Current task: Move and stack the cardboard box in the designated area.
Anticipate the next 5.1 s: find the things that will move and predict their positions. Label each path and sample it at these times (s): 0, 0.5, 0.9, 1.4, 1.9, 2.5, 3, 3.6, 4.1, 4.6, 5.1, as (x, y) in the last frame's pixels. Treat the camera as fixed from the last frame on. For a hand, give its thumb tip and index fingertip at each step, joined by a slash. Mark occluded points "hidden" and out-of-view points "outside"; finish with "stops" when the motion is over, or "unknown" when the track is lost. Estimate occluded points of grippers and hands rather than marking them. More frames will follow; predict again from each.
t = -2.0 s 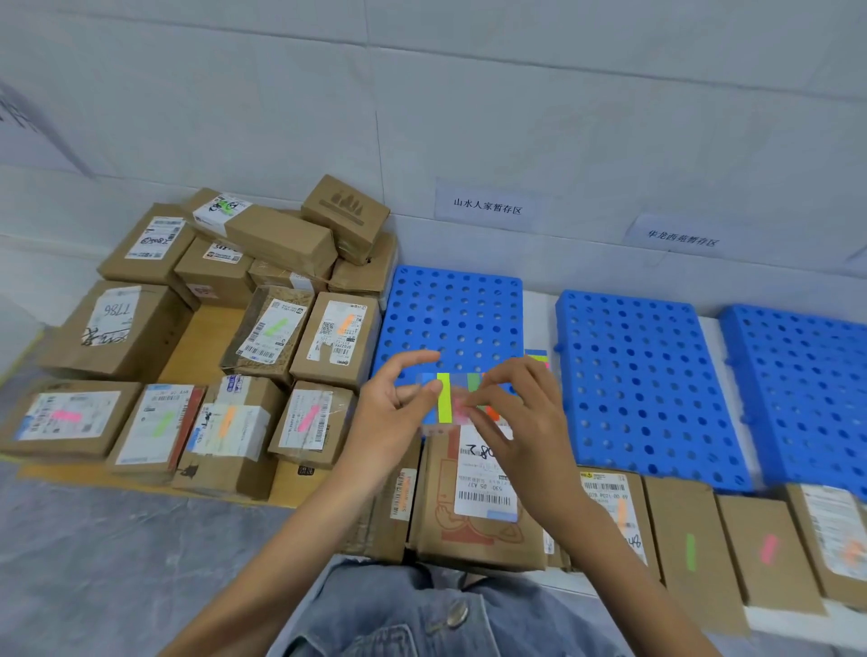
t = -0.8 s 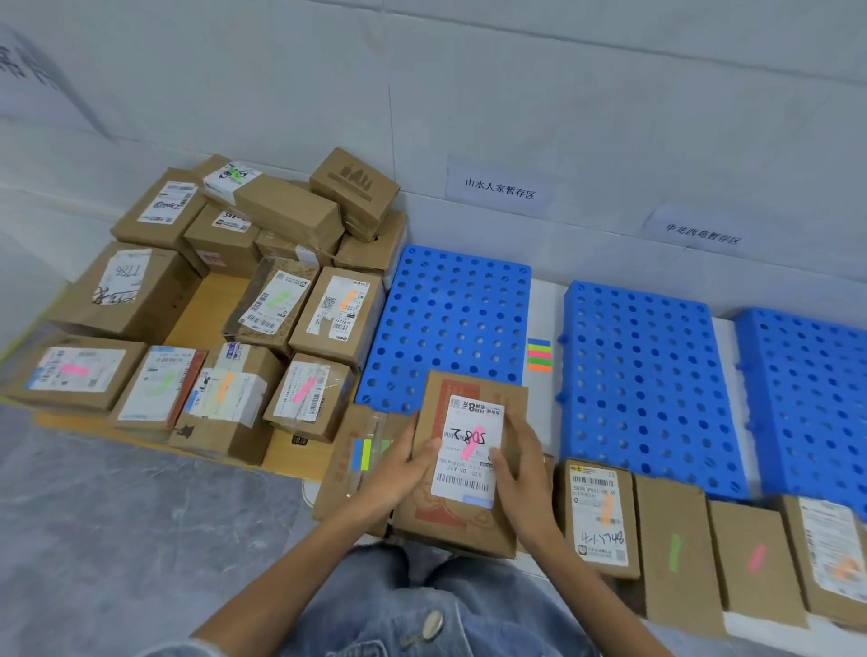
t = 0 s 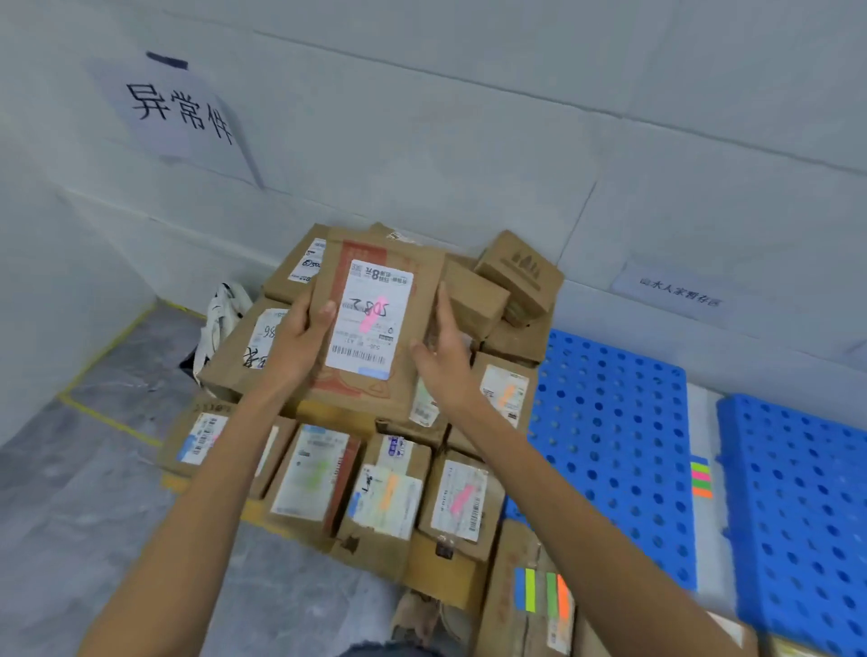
cardboard box with red print: (371, 322) (327, 333) (320, 327) (339, 356) (341, 368) stops
cardboard box marked 7786: (251, 348) (251, 348) (251, 348) (251, 348) (251, 348) (280, 350) (245, 307) (588, 423) (668, 641) (674, 642) outside
sticky tab pack without pink tabs: (540, 593) (540, 593) (540, 593) (540, 593) (540, 593) (540, 593) (540, 593) (540, 593) (547, 597) (541, 540) (735, 594)
left hand: (338, 299)/(335, 277) (303, 308)/(303, 302) (293, 297)/(299, 285) (309, 325)/(314, 315) (286, 336)/(287, 318) (222, 338)/(225, 333) (158, 301)/(169, 287) (521, 431)/(523, 401) (559, 603)/(557, 573) (537, 548)/(547, 526) (749, 580)/(737, 533)
right hand: (407, 339)/(442, 287) (360, 347)/(381, 302) (352, 349)/(374, 298) (368, 378)/(388, 326) (353, 376)/(348, 342) (271, 347)/(286, 331) (283, 321)/(300, 295) (641, 449)/(658, 402) (704, 651)/(708, 604) (704, 645)/(707, 600) (805, 603)/(788, 539)

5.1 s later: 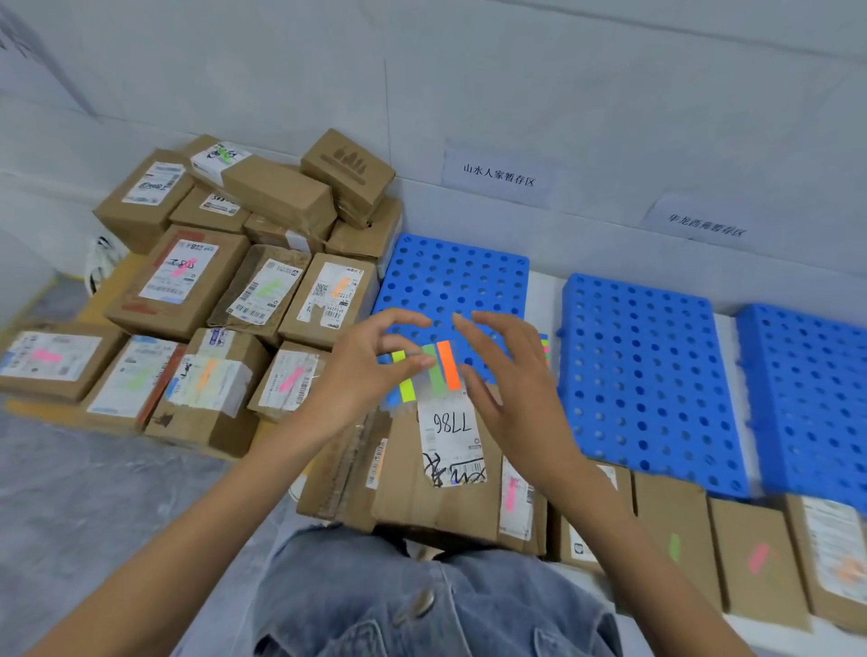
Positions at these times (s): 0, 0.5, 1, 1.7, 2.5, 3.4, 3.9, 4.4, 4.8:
cardboard box marked 7786: (440, 467) (440, 467) (440, 467) (440, 467) (352, 282) (12, 217) (85, 263) (103, 272) (103, 272)
sticky tab pack without pink tabs: (424, 371) (433, 396) (426, 423) (368, 458) (359, 457) stops
orange sticky tab: hidden hidden hidden (454, 430) (385, 281) (56, 225) (115, 265) stops
left hand: (436, 358)/(432, 324) (450, 377)/(449, 336) (456, 388)/(456, 399) (372, 440)/(380, 437) (335, 284)/(303, 237) outside/(0, 205) (70, 262)/(72, 247) (103, 190)/(112, 170) (120, 201)/(114, 205)
right hand: (463, 361)/(459, 316) (475, 378)/(471, 361) (454, 409)/(460, 409) (453, 424)/(457, 408) (424, 271)/(462, 227) (35, 235)/(68, 212) (79, 252)/(93, 239) (207, 210)/(185, 197) (135, 186)/(145, 181)

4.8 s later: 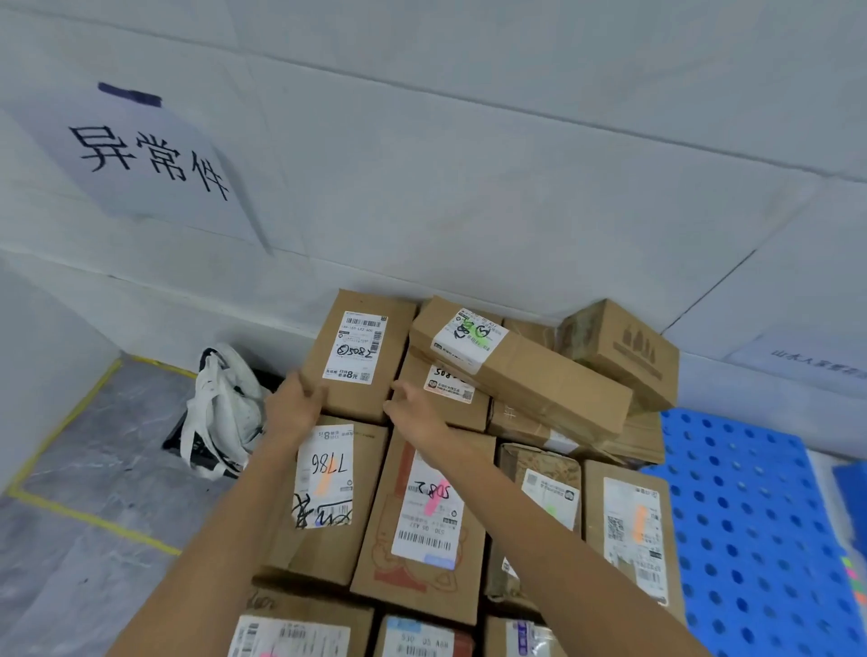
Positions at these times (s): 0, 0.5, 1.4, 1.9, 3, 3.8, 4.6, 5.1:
cardboard box marked 5082 with white label: (358, 354) (347, 350) (620, 405) outside outside stops
five-colour sticky tab pack: (858, 589) (858, 589) (858, 589) (858, 589) (850, 572) outside outside outside
left hand: (324, 383)/(307, 380) (308, 374)/(296, 369) (583, 522)/(549, 523) outside (852, 562)/(825, 552) outside outside outside
right hand: (392, 402)/(386, 381) (354, 382)/(367, 357) (753, 495)/(708, 461) outside (852, 589)/(845, 538) outside outside outside

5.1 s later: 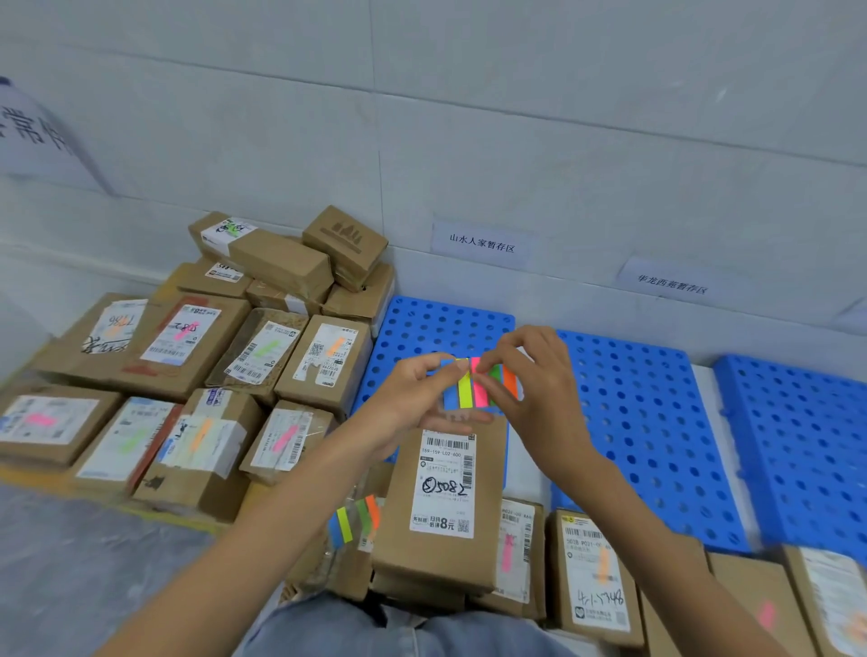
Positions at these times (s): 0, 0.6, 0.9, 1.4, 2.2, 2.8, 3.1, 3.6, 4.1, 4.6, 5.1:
cardboard box marked 5082 with white label: (442, 499) (442, 499) (442, 499) (442, 499) (442, 499) (442, 499) (445, 497) (437, 479) (254, 281) (58, 166) (116, 224)
five-colour sticky tab pack: (480, 383) (489, 394) (492, 401) (493, 400) (463, 372) (446, 400) stops
pink sticky tab: hidden hidden hidden hidden (545, 378) (476, 439) (444, 484) (438, 465) (257, 279) (64, 169) (116, 222)
left hand: (475, 363)/(485, 374) (491, 362)/(499, 383) (494, 368)/(504, 392) (504, 364)/(509, 386) (459, 359)/(460, 361) (431, 384)/(421, 370) (445, 468)/(403, 413) (444, 458)/(415, 423) (244, 264)/(214, 249) (16, 169)/(19, 161) (76, 215)/(88, 209)
right hand: (478, 361)/(484, 365) (499, 368)/(504, 373) (504, 368)/(505, 373) (507, 370)/(509, 373) (561, 371)/(564, 372) (480, 420)/(483, 412) (441, 464)/(444, 457) (459, 443)/(490, 405) (288, 306)/(313, 244) (89, 186)/(106, 149) (128, 234)/(149, 205)

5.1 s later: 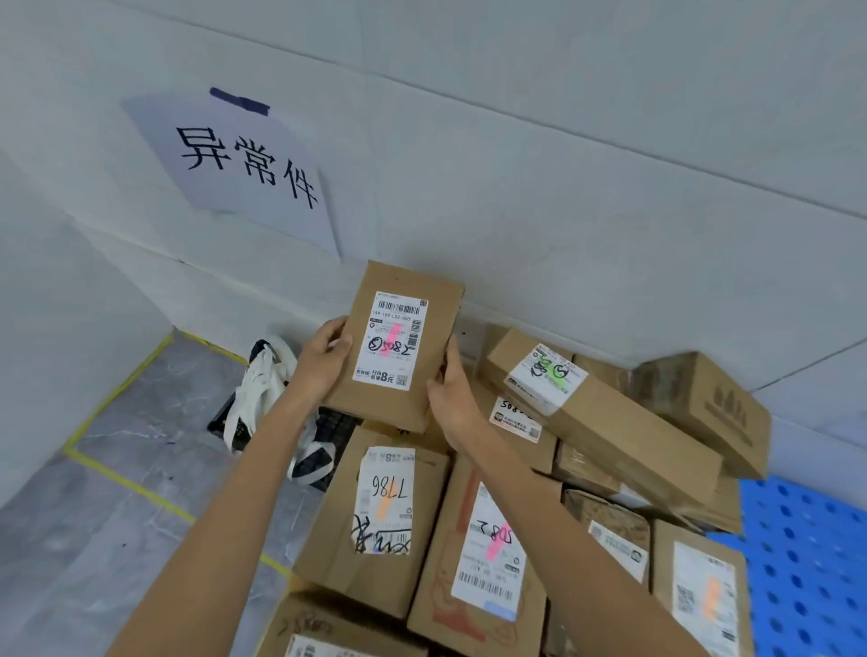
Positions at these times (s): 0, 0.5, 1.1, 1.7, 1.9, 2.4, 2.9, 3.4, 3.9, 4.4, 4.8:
cardboard box marked 5082 with white label: (393, 344) (421, 370) stops
cardboard box with orange-edged label: (519, 427) (519, 427) (519, 427) (519, 427) (519, 427) (522, 396) (528, 392) (796, 460) outside outside outside
long narrow cardboard box: (600, 420) (600, 420) (596, 440) (549, 572) (550, 584) stops
pink sticky tab: (392, 339) (419, 363) stops
left hand: (349, 333)/(355, 316) (393, 375)/(403, 346) (494, 374)/(495, 349) (427, 448)/(435, 475) (496, 398)/(501, 403) (481, 410)/(484, 383) (477, 390)/(489, 364) (673, 467)/(674, 412) outside outside outside
right hand: (427, 379)/(448, 327) (484, 407)/(467, 376) (731, 503)/(751, 482) (711, 592)/(705, 564) (619, 471)/(601, 447) (548, 433)/(543, 408) (595, 432)/(591, 402) outside outside outside outside

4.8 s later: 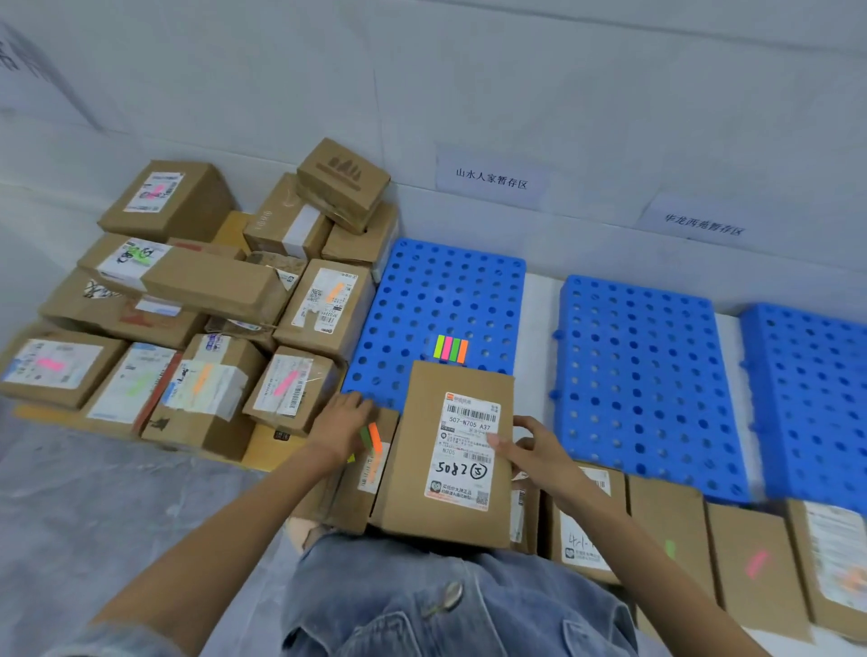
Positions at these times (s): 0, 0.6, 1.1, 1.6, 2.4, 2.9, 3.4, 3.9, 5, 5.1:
cardboard box with orange-edged label: (450, 454) (448, 451) (449, 473) (449, 473) (449, 473) (446, 459) (350, 231) (157, 68) (233, 211) (233, 211)
sticky tab pack without pink tabs: (364, 442) (384, 336) (451, 397) (454, 423) (356, 455) (341, 447) (318, 434) hidden hidden hidden
orange sticky tab: hidden hidden hidden hidden (470, 443) (470, 441) (401, 248) (192, 82) (229, 188) (231, 195)
left hand: (354, 440)/(369, 411) (384, 326)/(384, 312) (468, 368)/(466, 337) (467, 391)/(471, 366) (367, 424)/(368, 426) (402, 410)/(418, 406) (333, 240)/(315, 191) (119, 42)/(109, 14) (250, 168)/(255, 153) (277, 157)/(286, 148)
right hand: (486, 435)/(500, 422) (485, 437)/(496, 417) (483, 380)/(474, 349) (482, 394)/(490, 401) (470, 434)/(475, 438) (449, 450)/(497, 385) (415, 229)/(440, 176) (199, 83)/(223, 40) (331, 157)/(332, 142) (354, 168)/(376, 158)

